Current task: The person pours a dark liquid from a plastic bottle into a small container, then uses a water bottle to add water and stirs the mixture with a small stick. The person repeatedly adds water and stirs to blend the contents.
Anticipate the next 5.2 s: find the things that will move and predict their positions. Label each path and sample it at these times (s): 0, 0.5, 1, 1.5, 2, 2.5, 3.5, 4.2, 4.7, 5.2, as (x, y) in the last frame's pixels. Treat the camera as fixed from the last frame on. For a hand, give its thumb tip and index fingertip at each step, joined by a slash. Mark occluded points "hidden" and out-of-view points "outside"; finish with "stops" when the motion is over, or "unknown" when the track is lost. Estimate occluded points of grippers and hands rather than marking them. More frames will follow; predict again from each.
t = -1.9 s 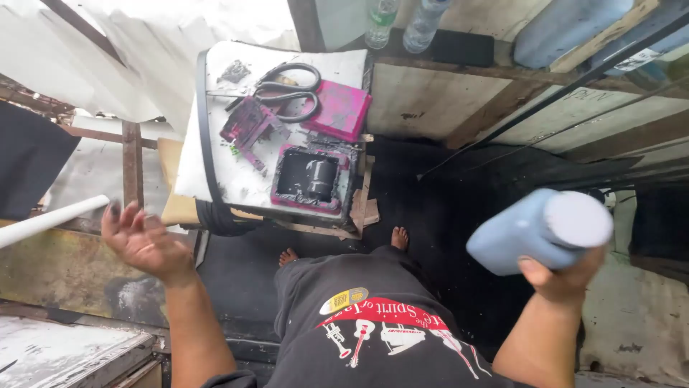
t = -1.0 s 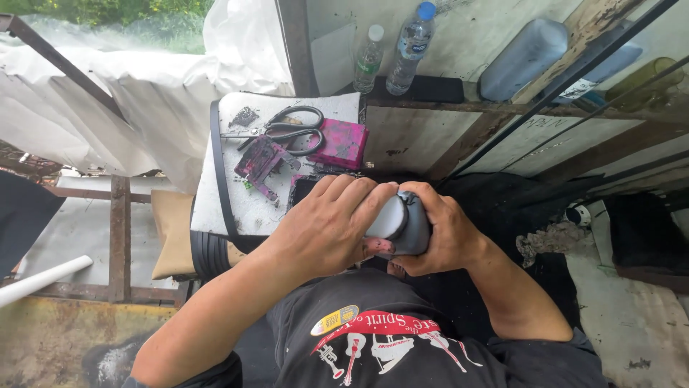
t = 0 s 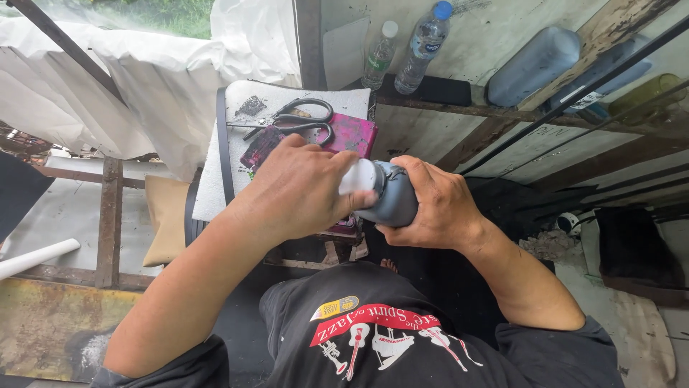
blue-gray plastic bottle of dark liquid: (390, 195) (379, 195) (373, 191) (370, 187) (395, 166) (394, 153) (370, 152) (384, 149) (370, 148) (372, 150)
white round bottle cap: (362, 182) (346, 186) (336, 183) (302, 167) (279, 170) (274, 174) (277, 174) (284, 175) stops
left hand: (377, 197)/(343, 174) (342, 215)/(349, 161) (337, 211)/(335, 160) (310, 173)/(295, 160) (285, 180)/(276, 141) (278, 189)/(268, 149) (283, 193)/(271, 151) (287, 195)/(277, 152) stops
right hand: (383, 221)/(394, 161) (372, 226)/(378, 165) (371, 222)/(372, 160) (371, 218)/(368, 160) (370, 195)/(343, 154) (379, 192)/(333, 155) (342, 169)/(319, 163) (362, 175)/(325, 156) (338, 160)/(318, 153) (340, 166)/(321, 159)

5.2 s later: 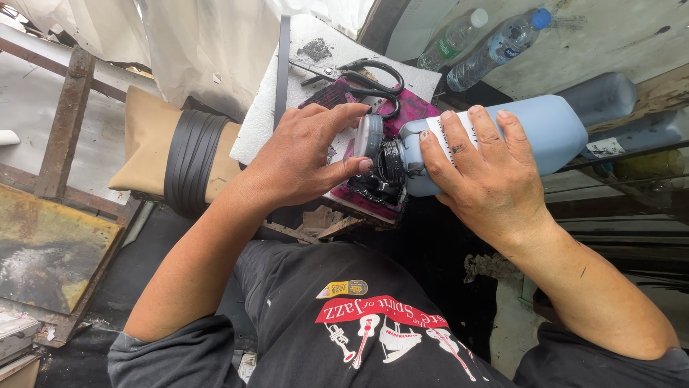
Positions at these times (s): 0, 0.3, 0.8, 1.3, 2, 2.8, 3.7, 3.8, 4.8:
blue-gray plastic bottle of dark liquid: (492, 144) (492, 145) (491, 145) (491, 146) (484, 153) (466, 165) (464, 162) (465, 162) (458, 158)
white round bottle cap: (368, 141) (369, 139) (368, 140) (371, 142) (376, 146) (387, 148) (383, 149) (382, 148) (388, 155)
left hand: (371, 165)/(367, 112) (371, 165)/(368, 111) (370, 165)/(366, 109) (373, 168)/(369, 111) (377, 171)/(375, 115) (389, 175)/(379, 121) (385, 176)/(377, 125) (385, 175)/(377, 126) (381, 176)/(389, 126)
right hand: (439, 150)/(429, 137) (439, 153)/(428, 138) (440, 152)/(428, 138) (443, 160)/(432, 134) (439, 182)/(433, 134) (426, 186)/(443, 133) (426, 184)/(445, 129) (425, 185)/(444, 129) (421, 185)/(456, 121)

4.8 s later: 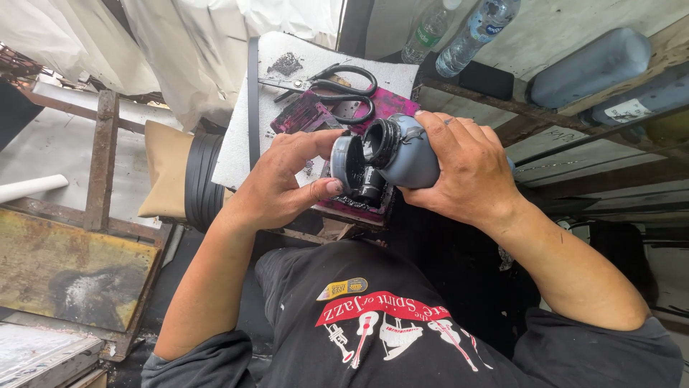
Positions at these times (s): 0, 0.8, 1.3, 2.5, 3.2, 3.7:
blue-gray plastic bottle of dark liquid: (428, 154) (423, 163) (423, 168) (431, 176) (438, 182) (459, 205)
white round bottle cap: (346, 164) (346, 155) (355, 162) (400, 158) (428, 164) (451, 186)
left hand: (340, 186)/(345, 135) (346, 184)/(338, 129) (351, 191)/(350, 134) (399, 180)/(413, 129) (421, 197)/(428, 126) (433, 209)/(461, 166)
right hand: (397, 186)/(419, 117) (397, 192)/(413, 129) (401, 195)/(427, 130) (411, 208)/(432, 136) (418, 214)/(445, 145) (438, 228)/(476, 163)

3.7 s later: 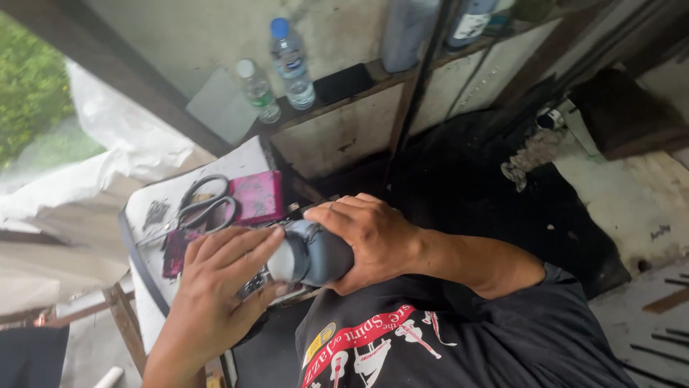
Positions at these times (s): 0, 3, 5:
blue-gray plastic bottle of dark liquid: (321, 254) outside outside
white round bottle cap: (286, 257) outside hidden
right hand: (319, 284)/(308, 213) outside (643, 5)/(617, 7)

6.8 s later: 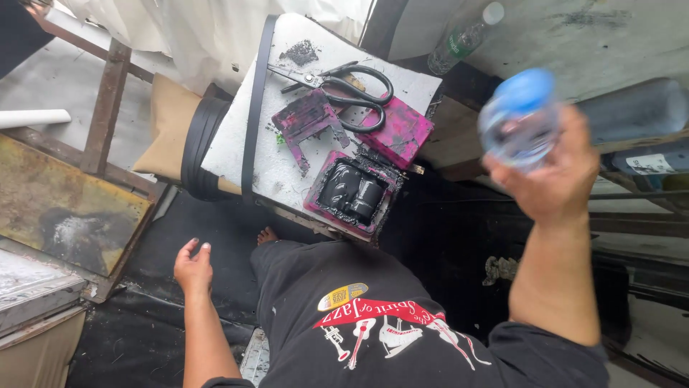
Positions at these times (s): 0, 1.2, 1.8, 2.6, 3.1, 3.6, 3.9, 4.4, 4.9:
clear water bottle with blue cap: (521, 125) (458, 168) (445, 173) (439, 179) (451, 181) (535, 56) (518, 42) (513, 43) (513, 43)
left hand: (207, 246)/(198, 241) (228, 287)/(224, 288) (230, 288)/(226, 289) (231, 289)/(226, 291) (233, 284)/(227, 286) (230, 286)/(224, 289) (233, 305)/(228, 308) (235, 288)/(227, 289) (237, 287)/(230, 288)
right hand: (491, 162)/(540, 102) (447, 179)/(419, 143) (431, 185)/(406, 151) (428, 191)/(407, 156) (437, 214)/(460, 155) (510, 66)/(544, 48) (499, 50)/(535, 38) (430, 171)/(435, 159) (432, 173)/(434, 171)

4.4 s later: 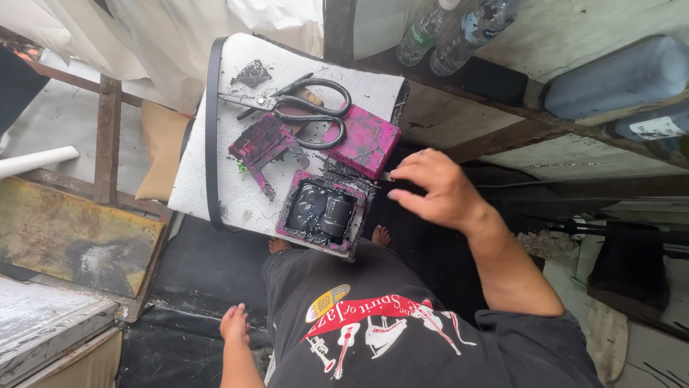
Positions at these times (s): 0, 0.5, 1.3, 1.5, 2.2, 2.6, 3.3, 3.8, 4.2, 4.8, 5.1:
small stirring stick: (377, 174) (380, 182) (322, 205) (316, 204) (309, 218) (306, 214) (314, 201) (309, 216) (297, 229) (309, 200) (311, 197)
left hand: (242, 303)/(237, 305) (245, 303)/(240, 304) (243, 317)/(238, 319) (239, 328)/(236, 330) (241, 333)/(238, 336) (237, 310)/(231, 312) (224, 292)/(212, 291) (296, 280)/(233, 247) (341, 262)/(242, 233) (336, 258)/(243, 227) (334, 257)/(243, 226)
right hand: (396, 181)/(398, 170) (395, 186)/(395, 185) (322, 208)/(312, 205) (315, 205)/(305, 201) (311, 220)/(300, 214) (307, 214)/(296, 210) (314, 200)/(303, 199) (304, 221)/(297, 221) (293, 226)/(287, 227) (312, 202)/(302, 203) (313, 199)/(302, 199)

